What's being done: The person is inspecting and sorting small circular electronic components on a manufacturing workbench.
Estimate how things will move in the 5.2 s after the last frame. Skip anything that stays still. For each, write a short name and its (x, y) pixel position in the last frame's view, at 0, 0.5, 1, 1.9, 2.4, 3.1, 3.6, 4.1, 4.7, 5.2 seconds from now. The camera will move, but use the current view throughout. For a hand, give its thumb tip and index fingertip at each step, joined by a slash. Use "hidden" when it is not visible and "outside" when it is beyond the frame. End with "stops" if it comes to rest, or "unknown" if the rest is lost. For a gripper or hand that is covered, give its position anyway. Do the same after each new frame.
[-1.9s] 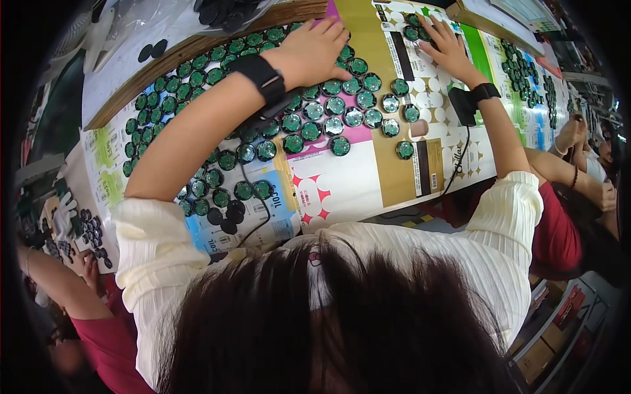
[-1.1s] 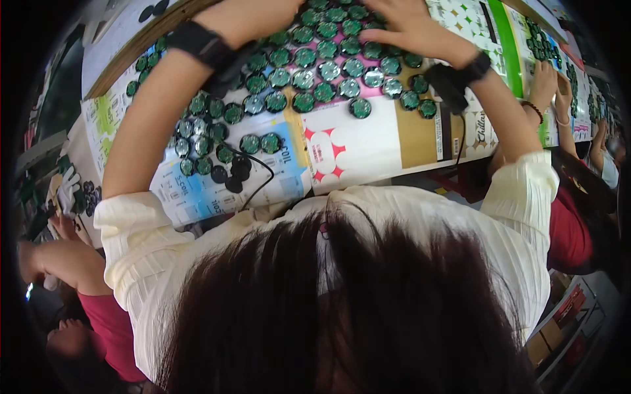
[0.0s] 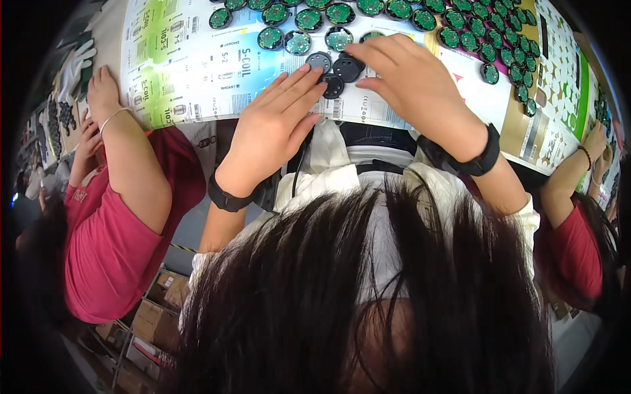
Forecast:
round green circuit module: (338, 39) (345, 38) (409, 34) (427, 30) (428, 36) (424, 44) (359, 28) (268, 41) (215, 59) (215, 59)
round green circuit module: (298, 42) (298, 42) (298, 42) (298, 42) (298, 42) (298, 42) (298, 42) (298, 42) (301, 40) (385, 41)
black round cap: (352, 60) (382, 64) (446, 37) (455, 32) (454, 32) (453, 39) (371, 22) hidden hidden hidden
black round cap: (318, 64) hidden hidden hidden hidden hidden hidden (316, 64) (378, 34) (432, 25)
left hand: (307, 114)/(323, 84) (347, 45)/(339, 27) (399, 36)/(412, 14) (401, 28)/(429, 5) (411, 44)/(425, 7) (409, 60)/(419, 19) (353, 24)/(378, 9) (216, 63)/(212, 36) (308, 41)/(298, 25) (381, 30)/(399, 20)
right hand: (362, 89)/(350, 54) (385, 71)/(389, 56) (450, 61)/(449, 19) (428, 71)/(446, 7) (423, 79)/(443, 11) (422, 80)/(449, 23) (371, 29)/outside (320, 75)/(326, 53) (378, 44)/(371, 20) (444, 39)/outside

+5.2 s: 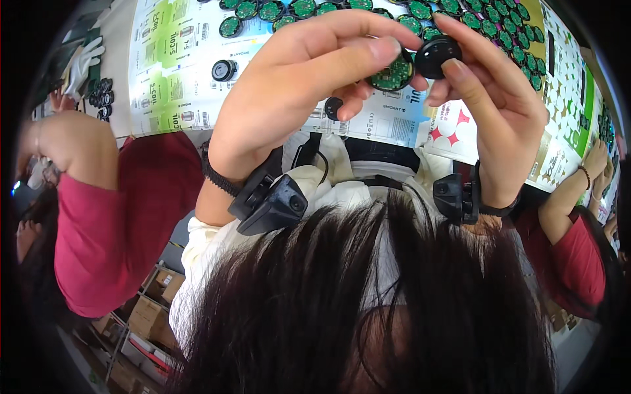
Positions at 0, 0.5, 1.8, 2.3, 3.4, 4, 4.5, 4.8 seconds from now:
round green circuit module: (390, 70) (397, 53) (429, 65) (349, 42) hidden (227, 71) stops
round green circuit module: hidden hidden hidden hidden (278, 60) (368, 35) (407, 41) (421, 42)
black round cap: (438, 57) (436, 52) (435, 66) (350, 38) hidden hidden hidden hidden
black round cap: (351, 87) (351, 87) (351, 87) (351, 87) (403, 45) (441, 56) (438, 49) (437, 41)
left hand: (388, 60)/(405, 46) (388, 50)/(401, 28) (412, 82)/(421, 45) (349, 45)/(358, 27) (284, 63)/(277, 47) (355, 27)/(368, 16) (398, 31)/(398, 26) (400, 28)/(414, 18)
right hand: (449, 66)/(440, 24) (429, 82)/(444, 26) (425, 78)/(446, 25) (360, 45)/(349, 6) (407, 55)/(402, 39) (443, 56)/(451, 30) (426, 73)/(442, 20) (426, 61)/(451, 19)

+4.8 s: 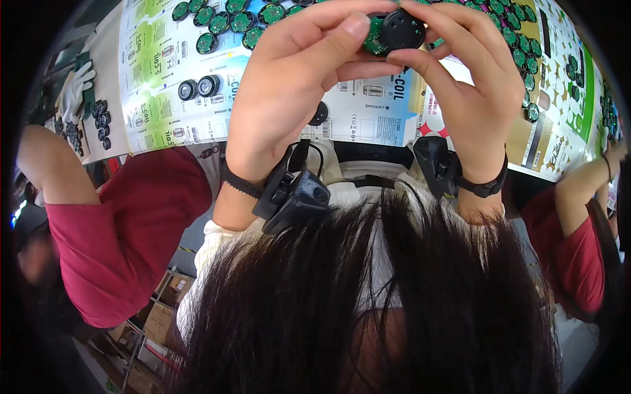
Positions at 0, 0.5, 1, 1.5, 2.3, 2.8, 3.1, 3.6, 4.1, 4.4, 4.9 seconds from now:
round green circuit module: (381, 34) (388, 35) (393, 37) (368, 30) (255, 78) (248, 86) stops
round green circuit module: (366, 55) (366, 55) (366, 55) (366, 55) (366, 55) (366, 55) (368, 55) (390, 51) (396, 55) (407, 51) (421, 58)
black round cap: (403, 31) (400, 39) (401, 42) (372, 32) hidden hidden hidden hidden hidden hidden hidden
black round cap: (317, 113) hidden hidden hidden (310, 114) (415, 53) (458, 63) (414, 49) (423, 45) (418, 59) (428, 66)
left hand: (360, 23)/(381, 9) (345, 40)/(370, 9) (355, 45)/(372, 13) (368, 35)/(376, 4) (250, 93)/(277, 65) (320, 64)/(334, 30) (361, 62)/(376, 45) (389, 65)/(400, 19) (344, 24)/(383, 20) (361, 40)/(398, 21) (371, 52)/(412, 33)
right hand: (398, 54)/(415, 4) (386, 74)/(412, 9) (395, 65)/(405, 9) (380, 47)/outside (315, 127)/(303, 103) (421, 61)/(411, 39) (457, 77)/(465, 43) (432, 63)/(422, 23) (405, 68)/(423, 14) (408, 102)/(415, 29) (408, 96)/(424, 35)

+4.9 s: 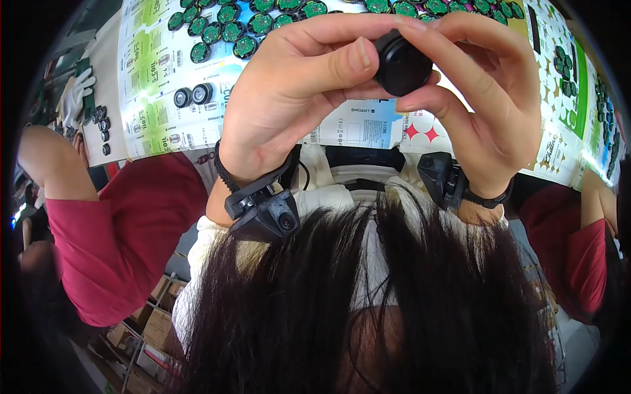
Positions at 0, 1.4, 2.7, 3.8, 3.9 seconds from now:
round green circuit module: (396, 59) (422, 77) (421, 77) (165, 71) (165, 71)
black round cap: (405, 67) (433, 89) (429, 83) hidden hidden
left hand: (344, 57)/(391, 36) (392, 53)/(422, 37) (380, 69)/(413, 41) (192, 68)/(196, 45) (174, 79)/(172, 60)
right hand: (388, 98)/(397, 36) (415, 139)/(443, 43) (414, 109)/(444, 39) (360, 70)/(361, 0) (361, 72)/(359, 2)

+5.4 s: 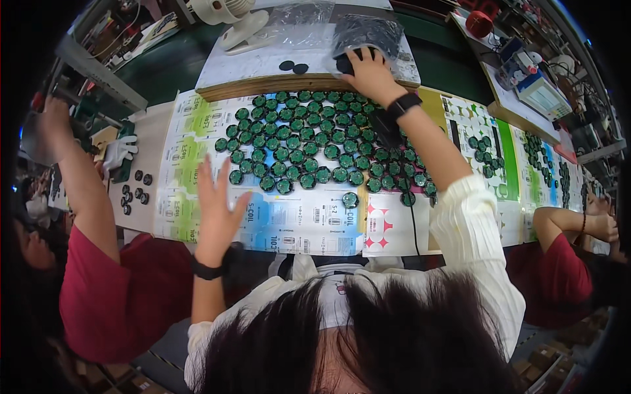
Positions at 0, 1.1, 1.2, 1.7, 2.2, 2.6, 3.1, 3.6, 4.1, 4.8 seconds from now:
round green circuit module: (350, 200) (350, 200) (350, 200) (350, 200) (350, 200) hidden hidden hidden hidden (371, 187)
bunch of black round caps: hidden (358, 51) (352, 48) (357, 90) (331, 159) (307, 225) (315, 219) (333, 231) stops
black round cap: hidden hidden hidden hidden hidden hidden (329, 202) (338, 191) (384, 199) (385, 192)
left hand: (243, 192)/(224, 157) (337, 46)/(355, 53) (337, 44)/(361, 49) (345, 75)/(362, 82) (230, 205)/(246, 194) (265, 199)/(269, 189) (297, 237)/(296, 234) (313, 274)/(324, 258) (352, 207)/(355, 197) (371, 186)/(380, 178)
right hand: (345, 78)/(346, 52) (356, 30)/(362, 28) (357, 27)/(364, 24) (362, 75)/(359, 80) (293, 218)/(290, 207) (322, 218)/(318, 201) (326, 210)/(330, 191) (337, 196)/(336, 187) (390, 211)/(387, 195) (389, 199)/(388, 179)

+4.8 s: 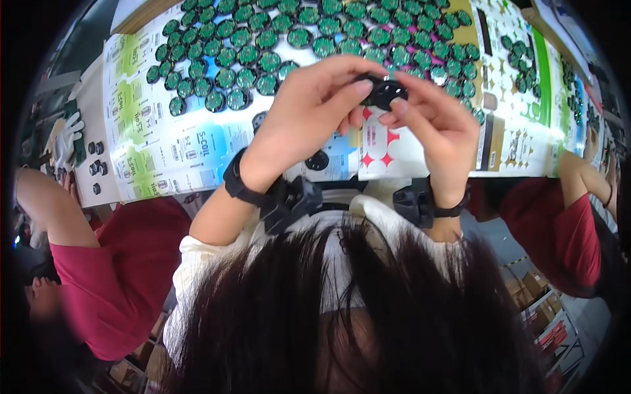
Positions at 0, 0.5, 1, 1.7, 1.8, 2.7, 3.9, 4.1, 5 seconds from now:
round green circuit module: (367, 89) (361, 90) (332, 110) (329, 114) (332, 107) (205, 131) (201, 151) stops
round green circuit module: hidden hidden hidden hidden hidden (314, 78) (325, 73) (326, 76) (349, 70)
black round cap: (389, 96) (379, 93) (351, 114) (348, 114) (348, 107) hidden hidden hidden hidden
black round cap: hidden hidden hidden hidden hidden (314, 123) (379, 88) (379, 78) (367, 77)
left hand: (366, 87)/(380, 72) (350, 92)/(372, 73) (311, 117)/(353, 77) (314, 122)/(352, 81) (323, 117)/(342, 79) (210, 136)/(216, 113) (319, 83)/(329, 57) (326, 85)/(332, 59) (346, 82)/(348, 52)
right hand: (396, 107)/(394, 75) (373, 119)/(380, 71) (347, 154)/(345, 79) (347, 146)/(342, 80) (344, 136)/(337, 79) (328, 114)/(314, 87) (388, 93)/(387, 77) (391, 84)/(387, 62) (379, 91)/(383, 70)

